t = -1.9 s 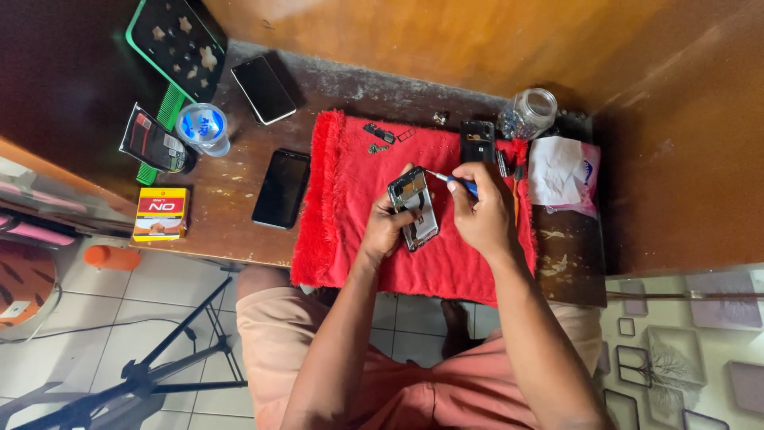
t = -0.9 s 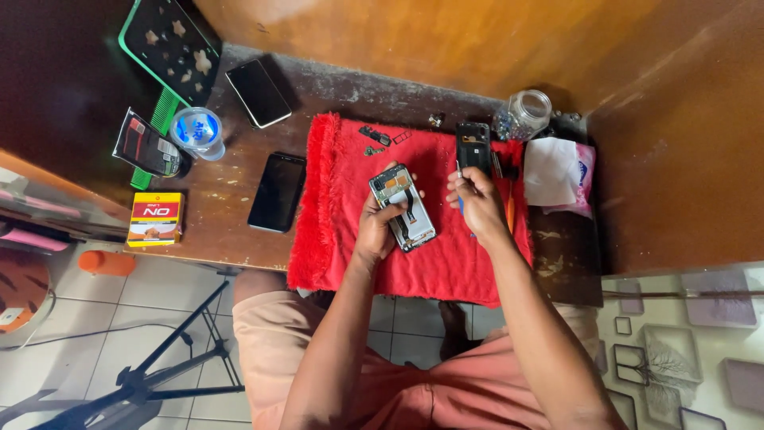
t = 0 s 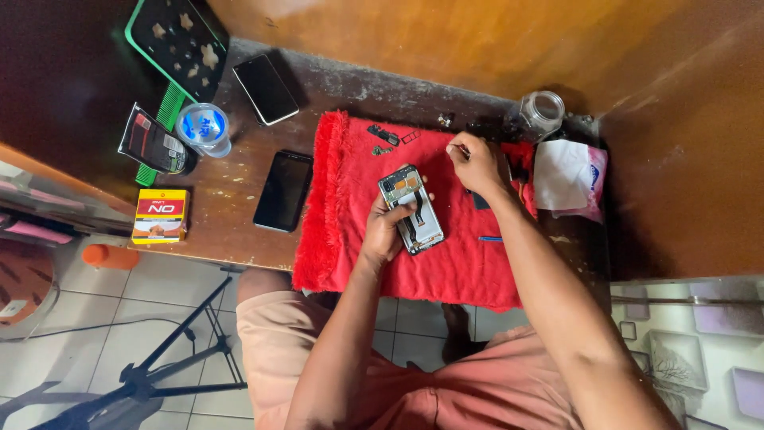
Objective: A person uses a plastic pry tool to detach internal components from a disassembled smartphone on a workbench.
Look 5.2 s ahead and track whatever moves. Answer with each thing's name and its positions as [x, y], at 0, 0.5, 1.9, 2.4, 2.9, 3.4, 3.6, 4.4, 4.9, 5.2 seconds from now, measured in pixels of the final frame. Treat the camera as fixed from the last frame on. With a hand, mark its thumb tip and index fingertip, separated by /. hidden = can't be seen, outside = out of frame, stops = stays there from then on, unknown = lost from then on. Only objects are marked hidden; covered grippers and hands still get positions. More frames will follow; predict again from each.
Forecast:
small blue-handled screwdriver tool: [464, 152] [476, 139] [438, 189] [441, 189] [443, 188] [449, 189] [448, 186] [448, 186] stops
left hand: [418, 210]/[410, 179] [419, 207]/[410, 178] [422, 195]/[420, 181] [426, 198]/[421, 183] [432, 203]/[425, 184] [442, 211]/[431, 188] [440, 215]/[430, 189] [440, 218]/[429, 192] [434, 217]/[428, 186] [432, 216]/[424, 176]
right hand: [448, 149]/[447, 146] [463, 135]/[457, 130] [426, 189]/[431, 181] [429, 189]/[434, 181] [432, 187]/[434, 181] [440, 180]/[439, 182] [447, 180]/[441, 182] [443, 188]/[438, 182] [456, 186]/[449, 182] [448, 191]/[444, 185]

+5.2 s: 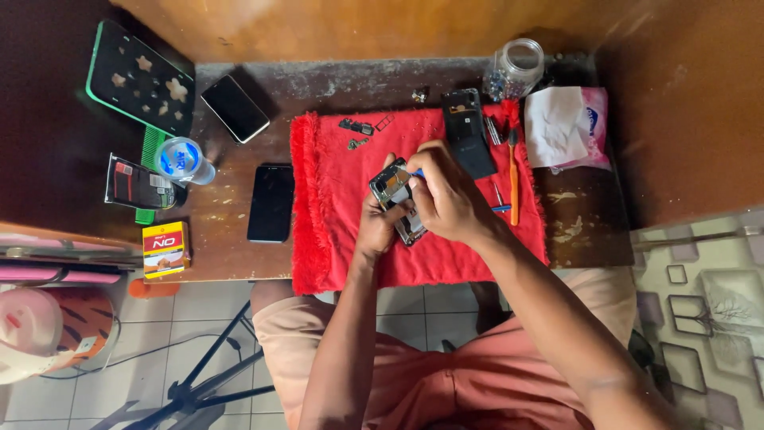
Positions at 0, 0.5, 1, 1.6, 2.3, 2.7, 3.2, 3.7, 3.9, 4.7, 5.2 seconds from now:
left hand: [414, 202]/[398, 163] [416, 203]/[405, 178] stops

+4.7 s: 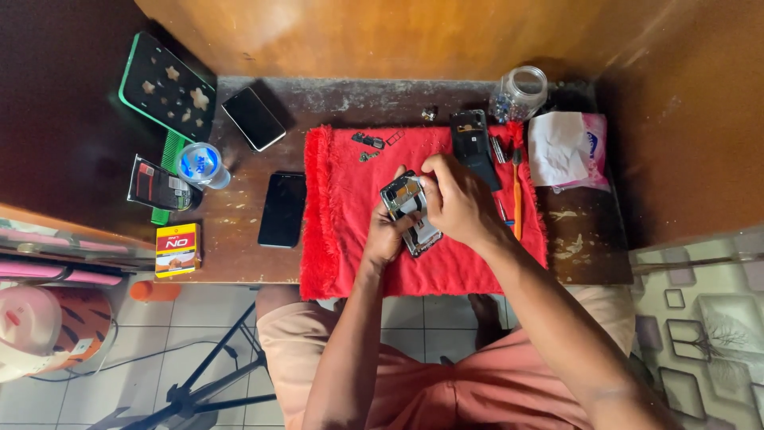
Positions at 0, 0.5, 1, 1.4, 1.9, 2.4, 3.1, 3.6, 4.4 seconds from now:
small blue-handled screwdriver tool: [427, 179] [426, 181] [427, 183] [429, 182] [435, 178] [460, 166] [463, 145] [437, 138] [439, 185]
left hand: [423, 209]/[411, 186] [427, 214]/[414, 189] [428, 211]/[416, 187] [424, 210]/[412, 181] [423, 212]/[406, 172] [414, 205]/[402, 180] [414, 207]/[404, 186] [416, 205]/[408, 182] [410, 197]/[406, 186]
right hand: [421, 178]/[423, 173] [423, 180]/[427, 177] [416, 185]/[419, 180] [421, 185]/[421, 179] [429, 182]/[429, 176] [467, 163]/[460, 157] [451, 145]/[447, 142] [425, 141]/[427, 136] [429, 190]/[417, 177]

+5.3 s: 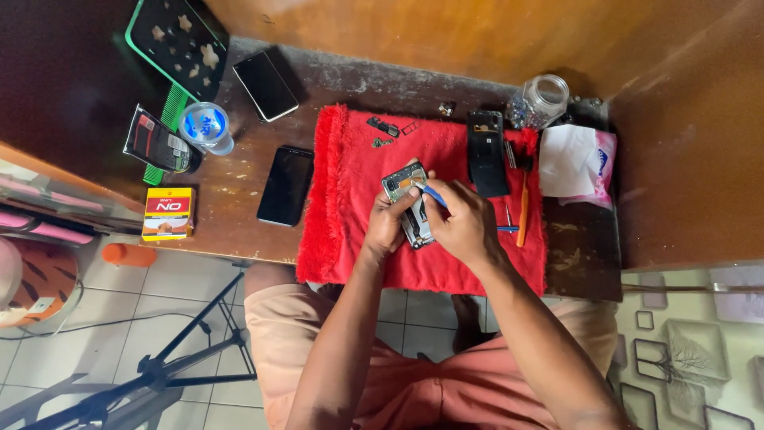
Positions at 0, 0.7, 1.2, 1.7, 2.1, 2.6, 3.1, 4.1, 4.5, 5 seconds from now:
small blue-handled screwdriver tool: [432, 193] [433, 189] [429, 182] [429, 182] [433, 179] [436, 179] [431, 179] [432, 177] stops
right hand: [425, 195]/[423, 188] [424, 190]/[425, 182] [426, 183]/[432, 183] [423, 182]/[425, 184] [422, 179]/[426, 174] [427, 179]/[430, 171] [425, 183]/[428, 178] [422, 183]/[425, 171] [425, 180]/[428, 171] [428, 178]/[432, 166]

